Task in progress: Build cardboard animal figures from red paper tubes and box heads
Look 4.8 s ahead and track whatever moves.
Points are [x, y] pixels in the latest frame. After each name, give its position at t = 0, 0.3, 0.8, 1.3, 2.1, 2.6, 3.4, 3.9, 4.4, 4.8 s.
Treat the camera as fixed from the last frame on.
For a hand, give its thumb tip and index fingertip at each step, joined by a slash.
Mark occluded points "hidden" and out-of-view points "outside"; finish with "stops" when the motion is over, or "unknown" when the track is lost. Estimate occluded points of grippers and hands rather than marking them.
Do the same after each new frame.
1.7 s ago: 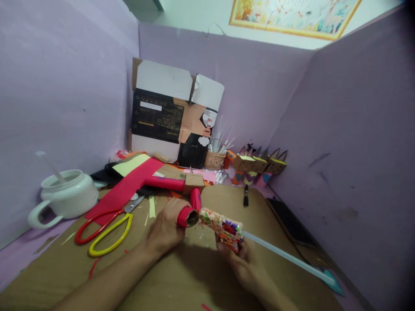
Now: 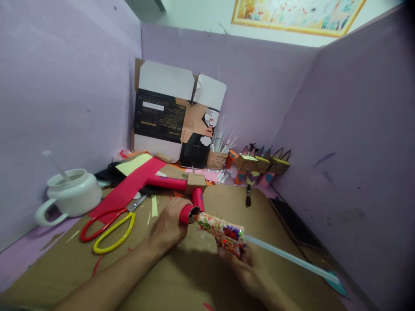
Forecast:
floral patterned hot glue gun: [226, 232] [223, 235] [222, 236] [244, 191] [220, 187] [223, 192] stops
short red paper tube: [187, 214] [188, 215] [187, 214] [176, 201] [157, 187] [153, 187] [173, 202] [175, 201] [172, 203] [172, 203]
red tube animal figure with box head: [182, 184] [182, 184] [182, 184] [182, 184] [182, 184] [183, 186] [214, 196] [213, 204] [214, 206] [236, 192]
left hand: [187, 213]/[193, 210] [187, 216]/[194, 212] [187, 215]/[194, 212] [183, 206]/[180, 196] [167, 192]/[162, 188] [163, 194]/[160, 188] [178, 212]/[176, 197] [176, 212]/[175, 200] [174, 216]/[175, 194] [176, 207]/[179, 194]
right hand: [218, 246]/[214, 244] [214, 249]/[210, 242] [216, 249]/[213, 242] [232, 200]/[234, 201] [210, 186]/[216, 198] [196, 193]/[199, 194] [227, 221]/[226, 221] [225, 230]/[227, 226] [226, 230]/[229, 224] [237, 220]/[238, 205]

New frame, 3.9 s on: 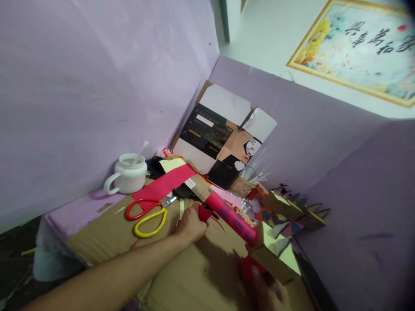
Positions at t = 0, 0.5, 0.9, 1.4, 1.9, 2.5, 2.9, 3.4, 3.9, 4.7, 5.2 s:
red tube animal figure with box head: [246, 232] [246, 235] [284, 234] [292, 236] [293, 236] [292, 237] [291, 236] [268, 232] [253, 233] [250, 235] [247, 236]
left hand: [204, 224]/[204, 212] [203, 227]/[207, 206] [212, 221]/[213, 208] [211, 217]/[215, 205] [205, 204]/[212, 199] [215, 218]/[214, 207] [218, 223]/[215, 209] [214, 227]/[208, 208] [215, 232]/[209, 216] [207, 223]/[205, 209] [205, 226]/[203, 213]
right hand: [250, 265]/[250, 260] [252, 265]/[251, 260] [276, 262]/[273, 246] [282, 264]/[281, 248] [283, 264]/[282, 249] [283, 265]/[281, 251] [281, 264]/[277, 253] [265, 265]/[260, 254] [256, 267]/[252, 253] [254, 266]/[252, 258] [252, 266]/[250, 260]

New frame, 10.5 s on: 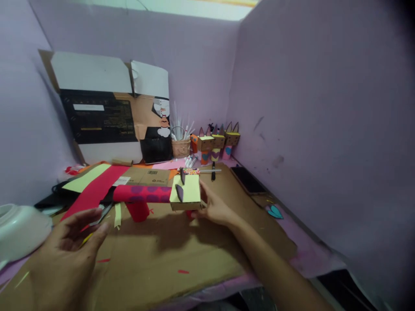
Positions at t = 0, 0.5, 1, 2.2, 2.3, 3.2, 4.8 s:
short red paper tube: [138, 211] [138, 213] [135, 199] [199, 162] [202, 168] [187, 184] [192, 201]
red tube animal figure with box head: [164, 194] [153, 183] [152, 177] [173, 170] [175, 174] [148, 183] [164, 194]
left hand: [107, 221]/[95, 214] [157, 178]/[146, 160] [155, 178]/[158, 168] [155, 192]/[135, 170] [159, 194]/[137, 170] [116, 195]/[112, 169] [148, 216]/[144, 205]
right hand: [189, 219]/[191, 176] [183, 200]/[185, 178] [167, 200]/[169, 193] [146, 213]/[148, 198] [145, 216]/[146, 201] [177, 194]/[188, 172] [185, 203]/[188, 199]

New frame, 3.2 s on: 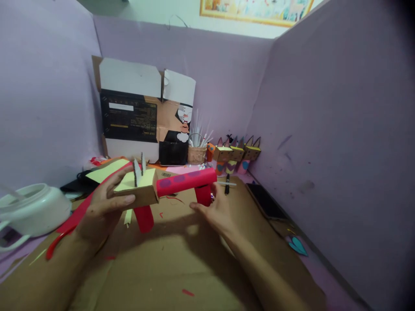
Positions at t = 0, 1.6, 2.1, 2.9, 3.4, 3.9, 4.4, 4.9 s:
short red paper tube: [204, 194] [205, 212] [207, 212] [209, 210] [209, 210] [209, 209] [206, 221] [205, 223]
red tube animal figure with box head: [165, 186] [177, 200] [176, 199] [166, 197] [167, 197] [165, 196] [162, 196] [163, 199]
left hand: [137, 193]/[136, 166] [160, 219]/[157, 206] [146, 223]/[147, 198] [211, 194]/[210, 192] [209, 196]/[207, 193] [210, 198]/[206, 192] [204, 204]/[204, 196] [204, 208]/[207, 197]
right hand: [191, 203]/[204, 181] [197, 213]/[201, 209] [196, 213]/[200, 205] [199, 213]/[201, 197] [202, 214]/[199, 200] [199, 211]/[200, 197] [207, 221]/[220, 199] [203, 224]/[201, 203]

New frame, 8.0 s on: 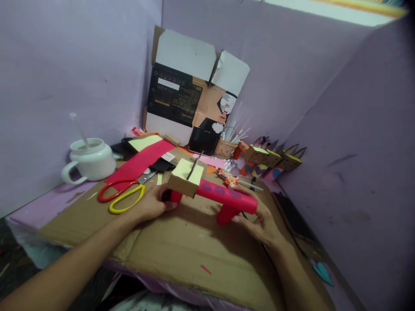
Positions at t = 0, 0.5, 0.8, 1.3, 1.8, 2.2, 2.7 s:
right hand: [233, 217]/[230, 199] [239, 215]/[233, 198] [242, 211]/[234, 199] [241, 210]/[233, 201] [239, 209]/[232, 201] [242, 212]/[233, 204] [235, 211]/[233, 201]

